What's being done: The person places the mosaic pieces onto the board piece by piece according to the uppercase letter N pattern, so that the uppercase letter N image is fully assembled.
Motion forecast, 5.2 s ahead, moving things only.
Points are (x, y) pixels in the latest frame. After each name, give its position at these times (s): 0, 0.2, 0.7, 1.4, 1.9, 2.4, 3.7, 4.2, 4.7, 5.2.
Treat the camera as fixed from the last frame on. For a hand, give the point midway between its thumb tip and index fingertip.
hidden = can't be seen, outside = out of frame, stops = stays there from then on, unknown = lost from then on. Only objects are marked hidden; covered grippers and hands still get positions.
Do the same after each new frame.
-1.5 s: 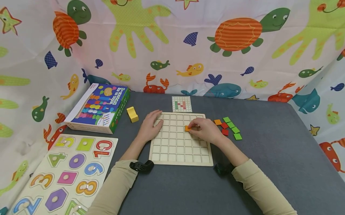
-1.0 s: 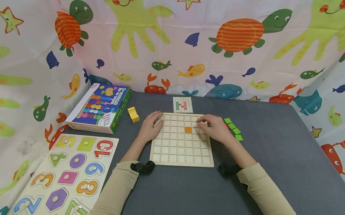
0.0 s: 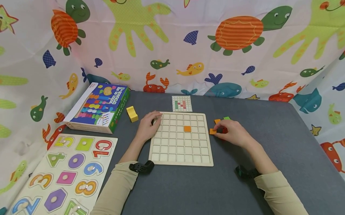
orange square tile: (212, 131) (206, 131) (188, 135) stops
orange square tile: (217, 121) (217, 121) (217, 121) (217, 122) (216, 122) (216, 123) (188, 142) stops
right hand: (215, 132) (209, 131) (192, 136) (198, 129) (217, 121) (217, 123) (190, 144) (193, 142) (220, 139) (225, 139)

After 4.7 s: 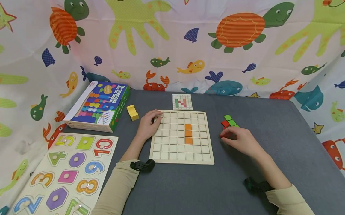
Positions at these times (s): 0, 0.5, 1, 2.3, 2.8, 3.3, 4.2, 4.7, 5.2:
red square tile: (223, 136) (223, 136) (208, 137) (189, 148) stops
red square tile: (226, 130) (226, 130) (226, 130) (226, 130) (226, 130) (226, 130) (188, 137) (180, 140) (181, 141)
right hand: (221, 137) (226, 138) (211, 140) (196, 144) (221, 131) (225, 130) (188, 138) (181, 141) (190, 135)

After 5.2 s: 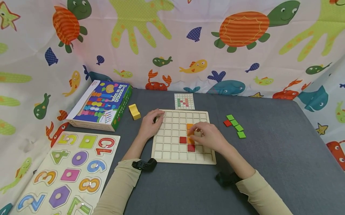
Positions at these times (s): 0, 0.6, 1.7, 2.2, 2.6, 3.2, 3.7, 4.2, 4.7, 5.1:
red square tile: (227, 123) (228, 124) (209, 125) (180, 132) (176, 133) stops
green square tile: (230, 117) (230, 117) (230, 117) (230, 117) (230, 117) (230, 117) (230, 117) (229, 117) (227, 118) (215, 117)
right hand: (192, 135) (227, 124) (209, 125) (181, 132) (177, 134) (178, 132) (210, 120) (230, 118) (228, 118) (217, 117)

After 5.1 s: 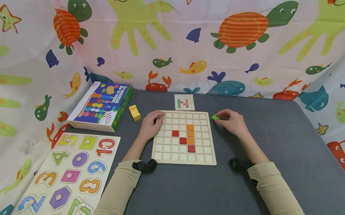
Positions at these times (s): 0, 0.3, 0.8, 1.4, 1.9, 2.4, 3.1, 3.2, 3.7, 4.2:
green square tile: (215, 118) (197, 121) (174, 126) (168, 127) stops
green square tile: (234, 123) (234, 123) (234, 123) (234, 123) (234, 123) (234, 123) (235, 123) (234, 123) (217, 120) (189, 124)
right hand: (217, 117) (199, 121) (176, 126) (169, 127) (172, 126) (204, 121) (235, 124) (234, 123) (218, 119) (189, 125)

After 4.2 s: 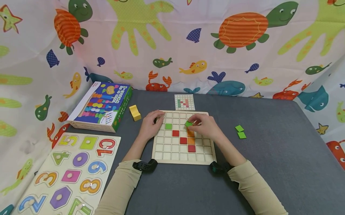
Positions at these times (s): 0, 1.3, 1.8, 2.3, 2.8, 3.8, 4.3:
green square tile: (189, 124) (168, 133) stops
green square tile: (239, 128) (239, 128) (239, 128) (239, 128) (238, 128) (201, 126) (173, 135)
right hand: (190, 125) (171, 132) (195, 128) (232, 126) (237, 128) (200, 126) (173, 136)

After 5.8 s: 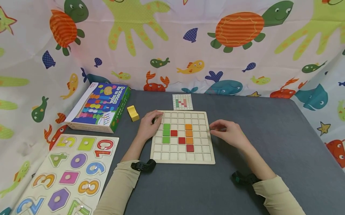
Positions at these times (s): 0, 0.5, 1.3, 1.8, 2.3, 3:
green square tile: (239, 134) (239, 133) (230, 132) (211, 131) (186, 138) (166, 147)
right hand: (211, 129) (234, 132) (230, 132) (211, 131) (186, 138) (168, 147)

